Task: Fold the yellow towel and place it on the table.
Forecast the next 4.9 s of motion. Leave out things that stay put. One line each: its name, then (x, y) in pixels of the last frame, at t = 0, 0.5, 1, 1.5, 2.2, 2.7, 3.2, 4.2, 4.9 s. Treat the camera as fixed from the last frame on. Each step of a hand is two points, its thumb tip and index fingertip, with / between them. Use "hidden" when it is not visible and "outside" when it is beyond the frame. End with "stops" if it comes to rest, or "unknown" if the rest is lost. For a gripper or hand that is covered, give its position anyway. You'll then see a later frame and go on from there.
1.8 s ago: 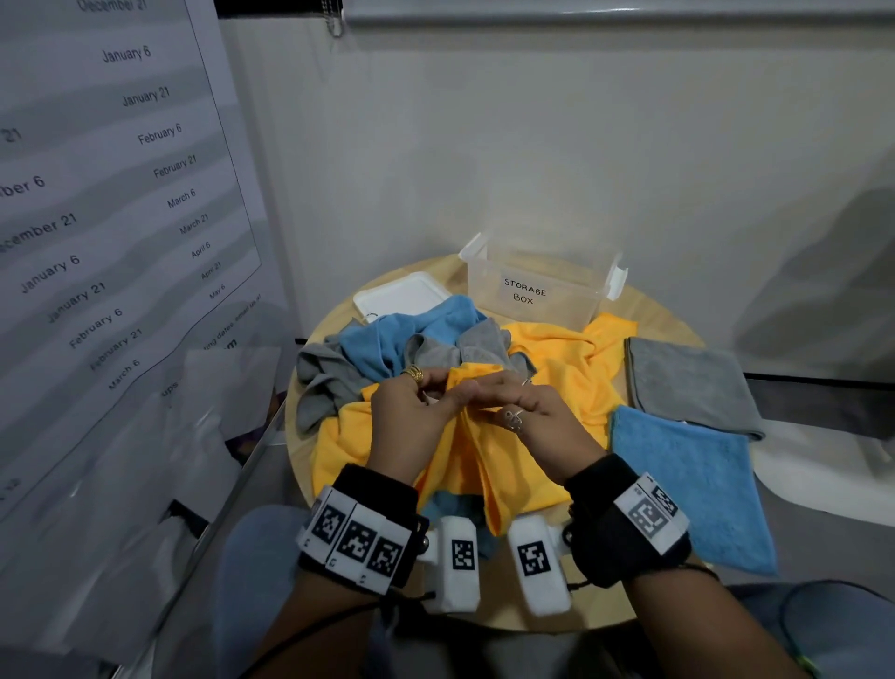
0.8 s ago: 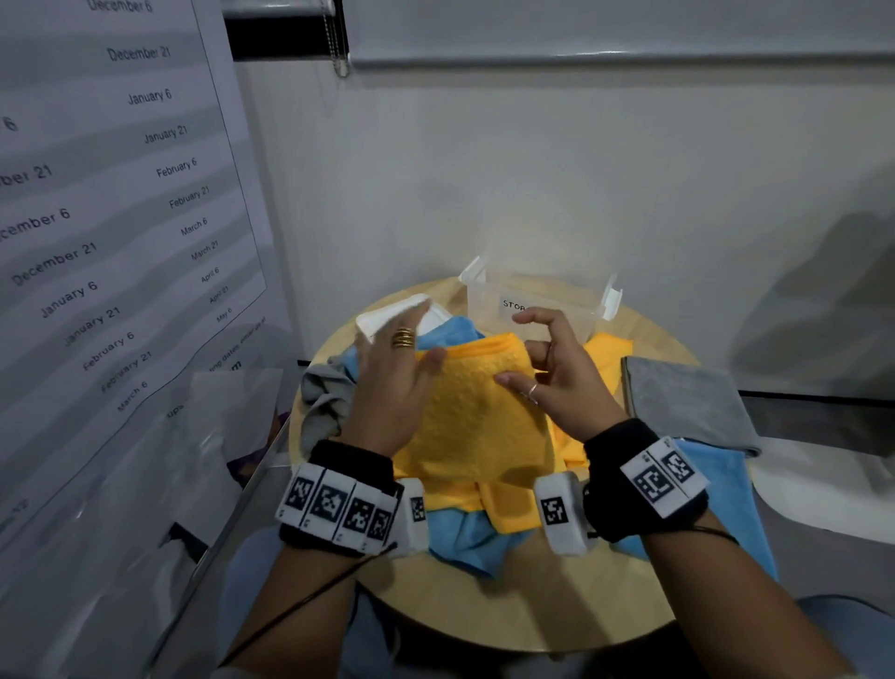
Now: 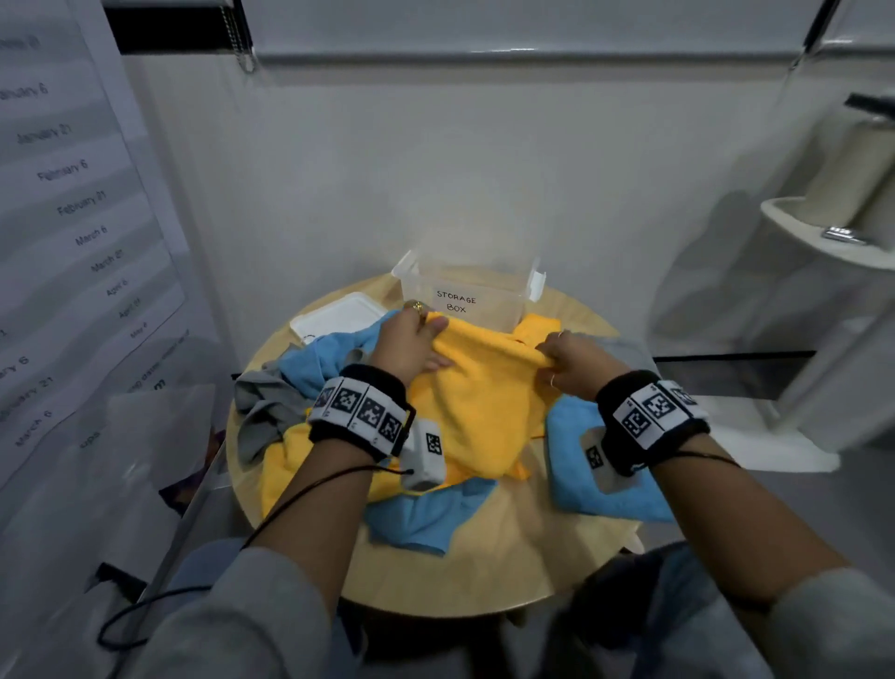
yellow towel: (482, 395) (506, 443) (569, 389) (587, 317) (496, 373) (499, 395) stops
yellow towel: (536, 330) (536, 330) (511, 336) (491, 319) (461, 304) (460, 247) (478, 337) (491, 413) (485, 495)
left hand: (442, 315)/(438, 322) (482, 436)/(460, 448) (492, 420)/(484, 401) (454, 389)/(450, 368) (432, 375)/(433, 363) (434, 292)/(426, 255) (307, 303)/(310, 304) (403, 267)/(410, 285) (332, 234)/(354, 260)
right hand: (543, 373)/(537, 361) (517, 511)/(511, 423) (588, 388)/(573, 370) (549, 346)/(553, 318) (467, 406)/(470, 394) (498, 262)/(483, 269) (586, 253)/(593, 281) (555, 242)/(528, 255) (575, 238)/(540, 247)

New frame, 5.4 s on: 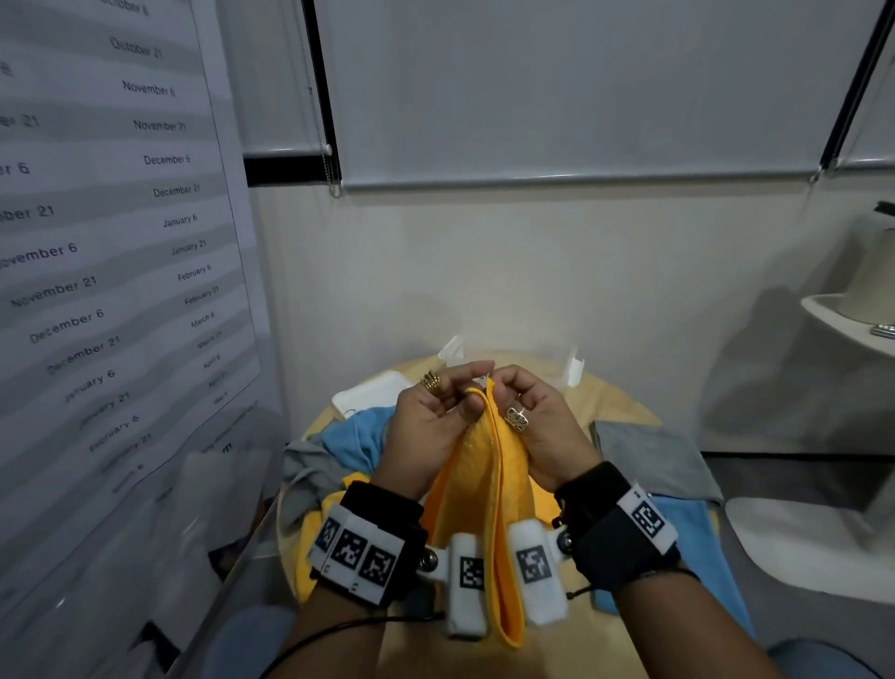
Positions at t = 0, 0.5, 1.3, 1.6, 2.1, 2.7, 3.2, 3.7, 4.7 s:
yellow towel: (487, 490) (458, 438) (425, 273) (427, 448) (427, 516) (435, 527) (432, 517) stops
left hand: (483, 398)/(490, 367) (432, 303)/(417, 313) (352, 217)/(354, 225) (386, 493)/(382, 493) (362, 585)/(360, 556) (365, 608)/(359, 593) (370, 605)/(354, 586) (371, 608)/(363, 590) (375, 519)/(412, 482)
right hand: (499, 389)/(491, 389) (460, 461)/(472, 422) (495, 254)/(474, 244) (499, 490)/(470, 479) (426, 472)/(411, 456) (420, 407)/(443, 412) (439, 383)/(434, 386) (412, 391)/(392, 399) (501, 571)/(453, 516)

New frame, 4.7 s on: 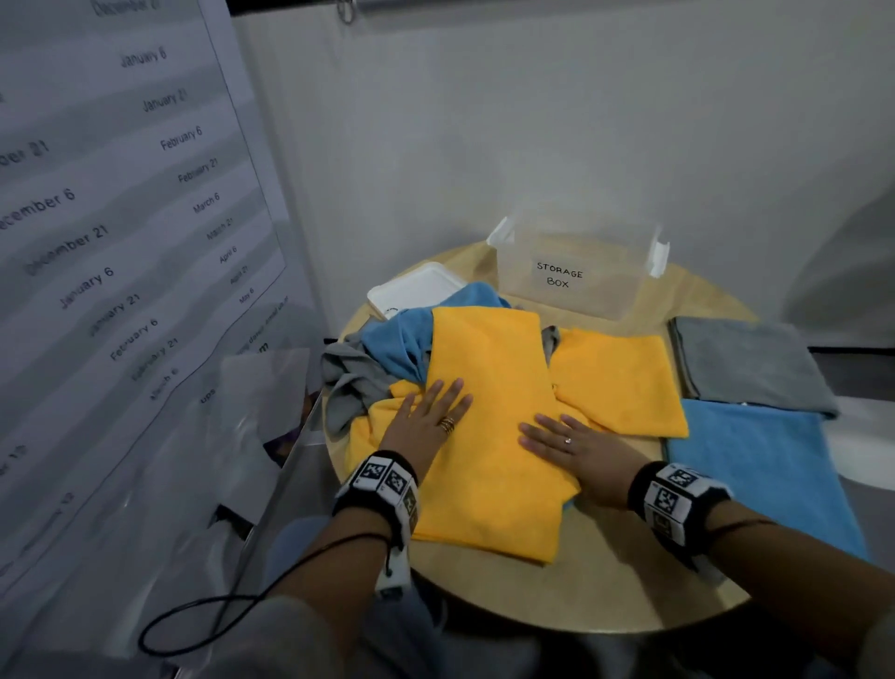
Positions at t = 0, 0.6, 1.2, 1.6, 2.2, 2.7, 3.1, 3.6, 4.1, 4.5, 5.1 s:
yellow towel: (489, 431) (489, 428) (488, 339) (486, 359) (484, 360) (486, 356) (594, 259) (603, 380) (611, 366) (605, 366) (618, 341)
yellow towel: (562, 476) (562, 476) (562, 476) (562, 476) (562, 476) (562, 476) (562, 476) (562, 476) (562, 476) (562, 476) (575, 450)
left hand: (428, 427)/(467, 390) (446, 461)/(473, 425) (443, 326)/(429, 331) (434, 334)/(428, 352) (451, 377)/(437, 349) (455, 358)/(409, 360) (547, 250)/(557, 228) (568, 386)/(570, 372) (577, 370)/(572, 343) (579, 398)/(562, 357) (554, 470)/(532, 411)
right hand: (568, 482)/(518, 429) (558, 503)/(512, 468) (536, 306)/(529, 324) (532, 331)/(547, 329) (529, 375)/(545, 361) (518, 351)/(535, 363) (649, 243)/(644, 212) (646, 382)/(642, 358) (643, 368)/(661, 340) (611, 394)/(621, 357) (572, 424)/(574, 439)

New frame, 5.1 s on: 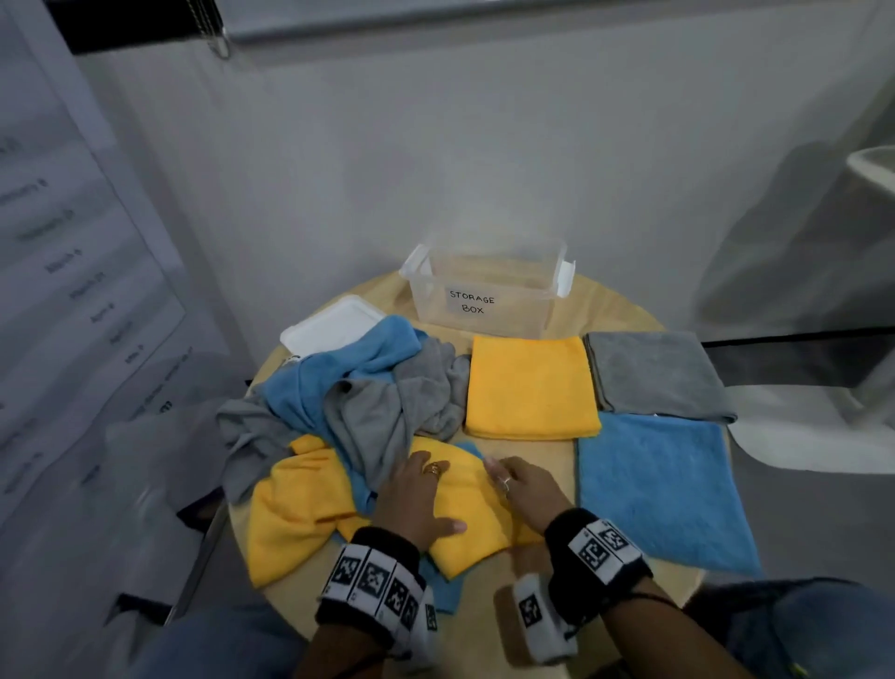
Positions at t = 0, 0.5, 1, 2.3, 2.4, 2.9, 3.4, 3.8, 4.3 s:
yellow towel: (466, 507) (455, 480) (445, 439) (385, 565) (377, 565) (416, 422) (417, 395) (423, 400) (425, 398)
left hand: (468, 515)/(446, 452) (435, 465)/(440, 449) (289, 334)/(309, 321) (265, 555)/(218, 593) (257, 548)/(206, 591) (307, 367)/(310, 374) (316, 332)/(317, 351) (316, 350)/(312, 357) (330, 350)/(325, 359)
right hand: (483, 464)/(490, 477) (493, 409)/(460, 396) (591, 185)/(570, 155) (596, 466)/(601, 464) (591, 472)/(592, 488) (559, 369)/(556, 376) (541, 375)/(536, 383) (542, 369)/(542, 374) (526, 372)/(531, 377)

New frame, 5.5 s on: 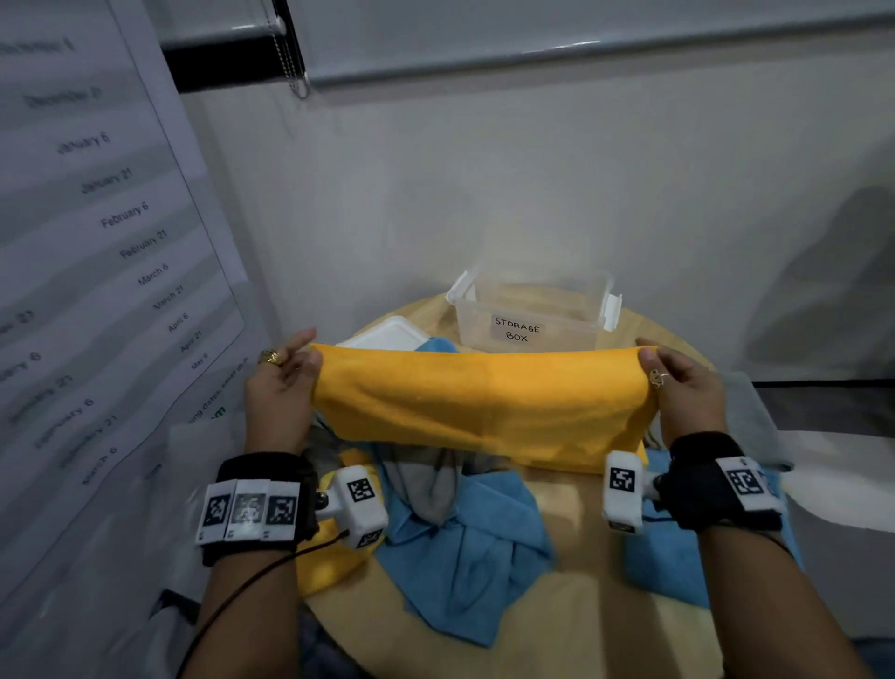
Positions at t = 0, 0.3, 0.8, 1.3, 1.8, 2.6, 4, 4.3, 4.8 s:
yellow towel: (485, 402) (486, 485) (501, 535) (504, 558) (472, 553) (502, 563) (598, 514) (599, 462) (581, 406)
left hand: (312, 351)/(312, 328) (316, 412)/(325, 411) (477, 446)/(456, 405) (486, 456)/(468, 416) (444, 461)/(455, 434) (501, 447)/(486, 399) (526, 470)/(496, 437) (545, 440)/(545, 403) (532, 431)/(536, 399)
right hand: (645, 351)/(642, 340) (631, 376)/(642, 358) (494, 435)/(502, 410) (495, 461)/(509, 405) (509, 515)/(502, 451) (476, 463)/(490, 397) (663, 430)/(641, 425) (645, 433)/(660, 393) (615, 427)/(623, 387)

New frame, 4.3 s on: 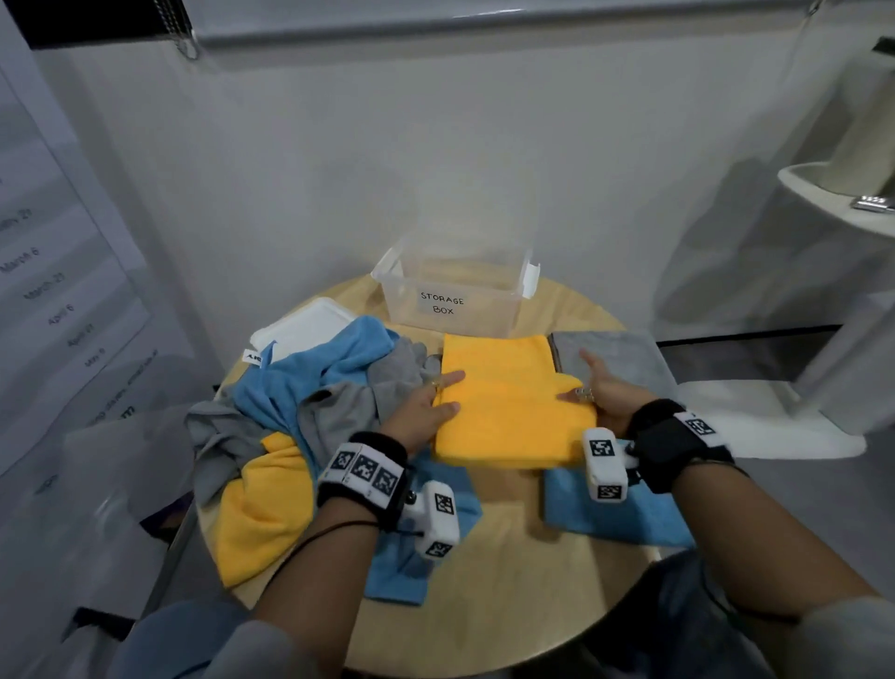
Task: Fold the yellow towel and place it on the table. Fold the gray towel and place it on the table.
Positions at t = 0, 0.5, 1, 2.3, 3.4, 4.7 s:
yellow towel: (510, 417) (501, 369) (495, 375) (483, 458) stops
gray towel: (364, 399) (364, 399) (364, 399) (404, 359) (401, 440) (423, 487)
left hand: (464, 404)/(464, 369) (458, 398)/(462, 368) (449, 424)/(442, 380) (320, 333)/(293, 309) (228, 533)/(257, 521) (277, 489)/(276, 502)
right hand: (554, 388)/(568, 352) (535, 388)/(542, 351) (526, 391)/(542, 359) (511, 269)/(502, 298) (571, 483)/(570, 442) (558, 459)/(563, 467)

